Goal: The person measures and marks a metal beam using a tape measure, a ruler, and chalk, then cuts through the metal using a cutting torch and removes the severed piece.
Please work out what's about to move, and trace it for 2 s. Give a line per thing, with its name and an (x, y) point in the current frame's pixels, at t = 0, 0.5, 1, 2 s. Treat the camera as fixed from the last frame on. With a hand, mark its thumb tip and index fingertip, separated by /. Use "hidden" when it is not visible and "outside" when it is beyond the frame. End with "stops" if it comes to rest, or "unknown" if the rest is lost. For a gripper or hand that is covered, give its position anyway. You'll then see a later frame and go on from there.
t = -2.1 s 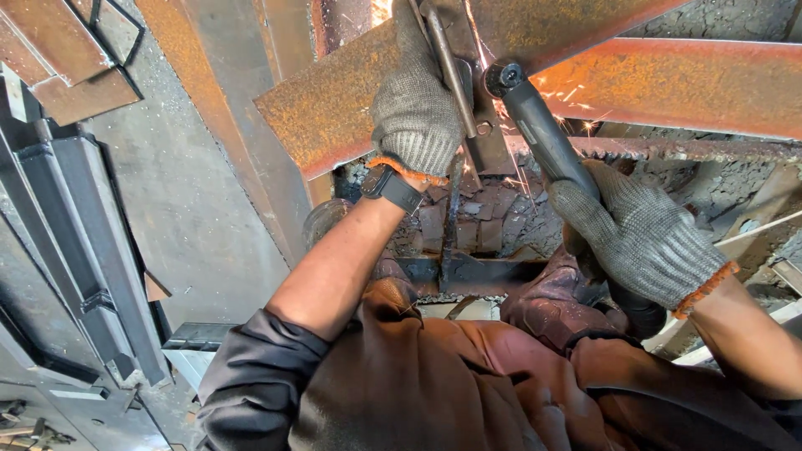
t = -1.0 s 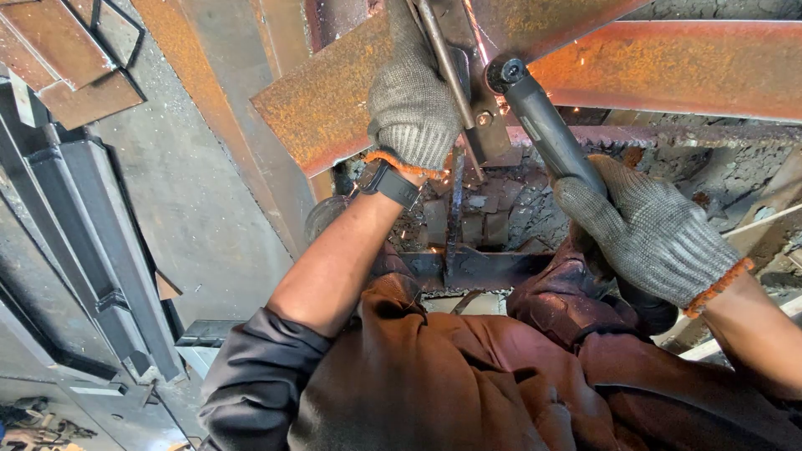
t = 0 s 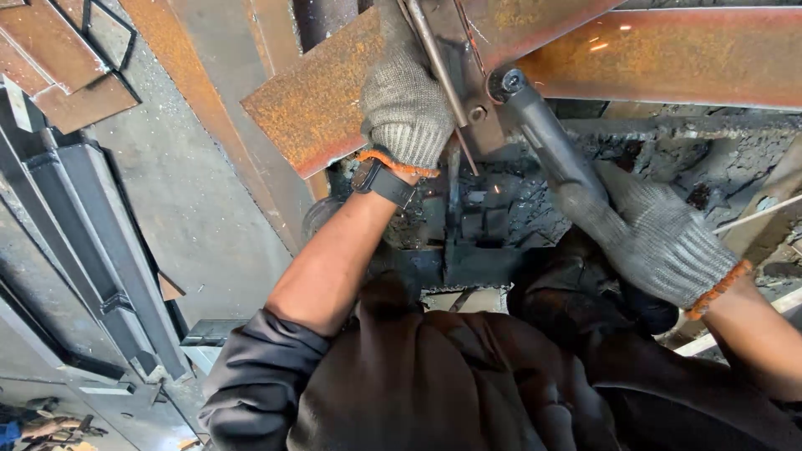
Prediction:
black plasma cutting torch: (546, 135) (541, 124) (538, 124) (615, 120)
steel straightedge guide with rod handle: (451, 60) (449, 65) (450, 68) (437, 86)
left hand: (455, 61)/(438, 66) (452, 54)/(430, 52) (457, 55)/(438, 49) (439, 96)/(403, 56)
right hand: (560, 196)/(580, 180) (547, 179)/(548, 173) (551, 185)/(561, 167) (608, 186)/(606, 178)

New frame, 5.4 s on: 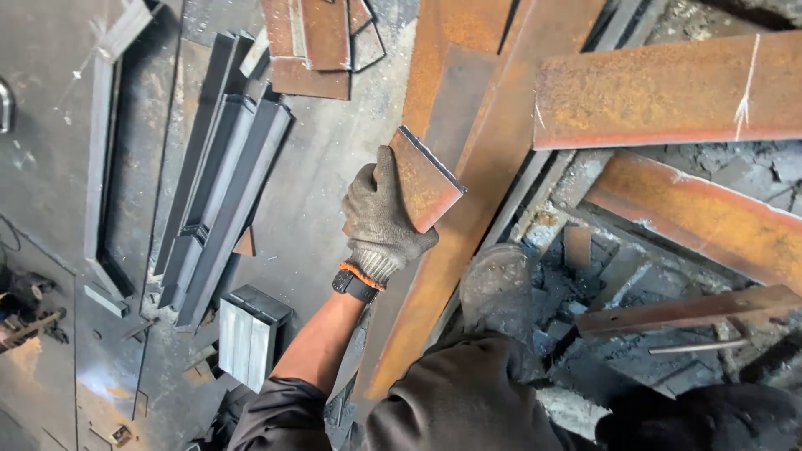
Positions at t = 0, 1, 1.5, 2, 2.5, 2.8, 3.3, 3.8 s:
small rusty steel piece: (424, 179) (732, 194) (687, 209) (684, 204) (685, 204) (685, 205) (680, 207) (676, 204)
left hand: (427, 225)/(379, 144) (720, 265)/(728, 124) (682, 260)/(684, 156) (676, 260)/(674, 153) (678, 260)/(679, 149) (674, 261)/(677, 152) (671, 261)/(672, 154) (668, 258)/(668, 156)

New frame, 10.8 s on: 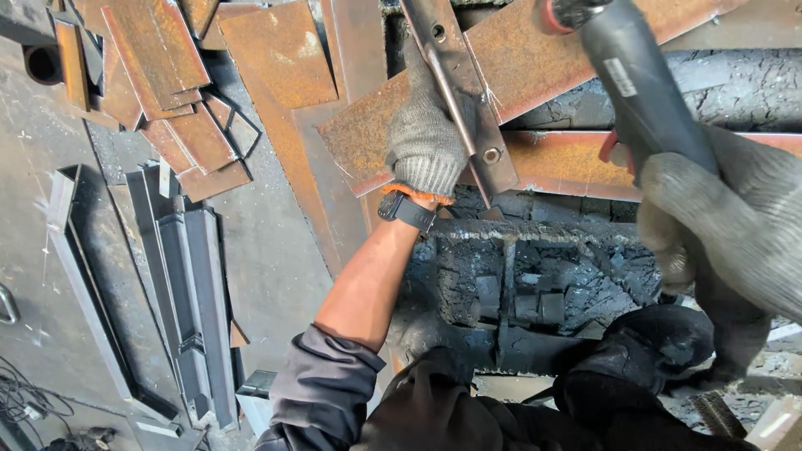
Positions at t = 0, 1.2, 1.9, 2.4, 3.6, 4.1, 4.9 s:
black plasma cutting torch: (637, 81) (537, 76) (523, 67) (523, 70) (524, 79) (529, 77) (525, 72)
steel straightedge guide with rod handle: (464, 90) (465, 92) (470, 88) (474, 89) (477, 94) (480, 89) (478, 80)
left hand: (471, 97)/(442, 80) (473, 93)/(433, 63) (472, 108)/(452, 97) (479, 90)/(452, 72) (478, 90)/(430, 53) (481, 89)/(445, 58) (476, 108)/(457, 98)
right hand: (703, 180)/(680, 175) (539, 137)/(557, 136) (523, 126)/(565, 133) (517, 120)/(557, 129) (521, 126)/(560, 138) (520, 127)/(567, 147) (522, 129)/(570, 135)

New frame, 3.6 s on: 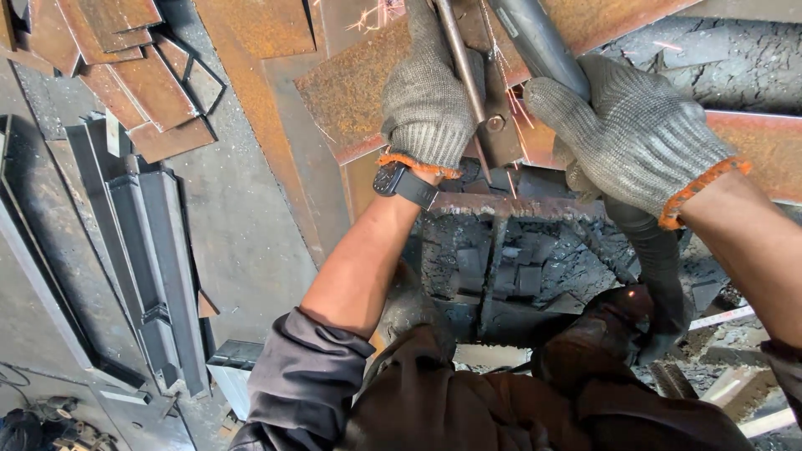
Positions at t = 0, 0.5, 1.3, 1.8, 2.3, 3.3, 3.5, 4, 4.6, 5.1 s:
steel straightedge guide with rod handle: (474, 56) (478, 50) (473, 41) (469, 38) (464, 39) (458, 38) stops
left hand: (475, 52)/(422, 3) (481, 50)/(440, 11) (470, 73)/(448, 60) (458, 106)/(454, 83) (455, 102)/(449, 77) (450, 91)/(444, 76) (452, 92)/(444, 72) stops
right hand: (532, 96)/(567, 113) (531, 98)/(575, 123) (534, 100)/(579, 109) (532, 102)/(574, 111) (527, 110)/(576, 108) (534, 112)/(587, 138) (531, 109)/(581, 144) (531, 114)/(578, 150) (537, 123)/(589, 143) (534, 125)/(586, 147)

